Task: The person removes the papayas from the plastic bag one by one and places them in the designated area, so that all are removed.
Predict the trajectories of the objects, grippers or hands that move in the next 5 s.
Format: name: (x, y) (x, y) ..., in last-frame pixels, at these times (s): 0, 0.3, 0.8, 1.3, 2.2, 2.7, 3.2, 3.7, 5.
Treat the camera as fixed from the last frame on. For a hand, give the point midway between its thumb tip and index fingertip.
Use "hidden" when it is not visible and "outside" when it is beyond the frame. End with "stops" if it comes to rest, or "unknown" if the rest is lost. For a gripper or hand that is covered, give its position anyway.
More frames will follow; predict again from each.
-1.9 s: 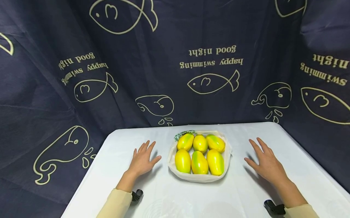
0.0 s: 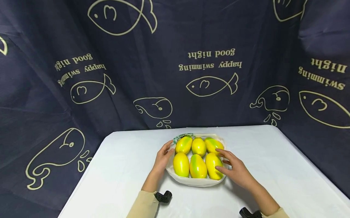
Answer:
yellow papaya: (214, 166) (214, 165) (214, 166) (214, 166) (214, 161) (216, 156) (223, 152) (234, 147) (242, 144)
right hand: (216, 159) (215, 163) (212, 167) (212, 167) (215, 161) (218, 156) (225, 150) (237, 145) (245, 143)

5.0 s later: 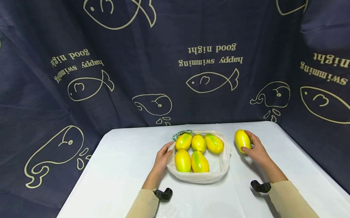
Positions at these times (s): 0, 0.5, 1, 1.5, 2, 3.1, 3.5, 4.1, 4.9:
right hand: (245, 140) (245, 142) (246, 143) (243, 141) (245, 140) (227, 139) (219, 143) (208, 152) (202, 160)

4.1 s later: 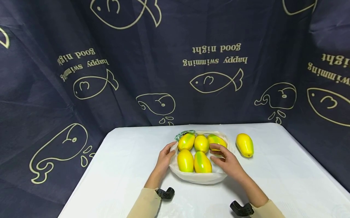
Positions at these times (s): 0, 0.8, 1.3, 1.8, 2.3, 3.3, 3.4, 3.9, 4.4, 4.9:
yellow papaya with a green stripe: (202, 163) (202, 163) (203, 163) (203, 163) (203, 162) (213, 151) (215, 150) (228, 144) (243, 138) (254, 137)
right hand: (211, 152) (204, 160) (202, 163) (202, 164) (204, 162) (217, 151) (219, 150) (231, 144) (247, 137) (259, 135)

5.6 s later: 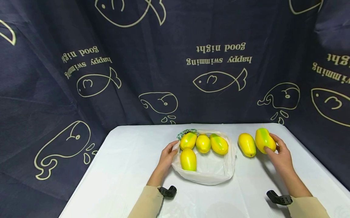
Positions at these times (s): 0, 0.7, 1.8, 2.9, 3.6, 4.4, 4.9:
yellow papaya with a green stripe: (265, 141) (266, 146) stops
right hand: (270, 140) (271, 145) (269, 147) (264, 142) (241, 142) (214, 150) (203, 155)

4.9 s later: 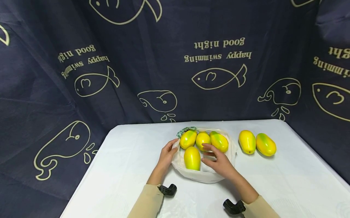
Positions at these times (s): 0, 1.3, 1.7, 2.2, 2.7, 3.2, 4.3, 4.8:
yellow papaya: (192, 159) (191, 158) (191, 158) (193, 158) (198, 155) (210, 154) (242, 155) (256, 160)
right hand: (203, 153) (192, 157) (192, 157) (194, 155) (201, 151) (212, 151) (245, 151) (259, 155)

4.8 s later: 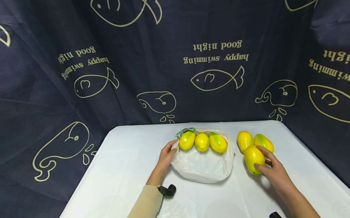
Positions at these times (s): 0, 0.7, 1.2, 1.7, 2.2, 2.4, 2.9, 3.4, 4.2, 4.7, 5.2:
right hand: (257, 156) (263, 157) (265, 158) (268, 157) (261, 147) (255, 143) (239, 139) (232, 138) (229, 144) stops

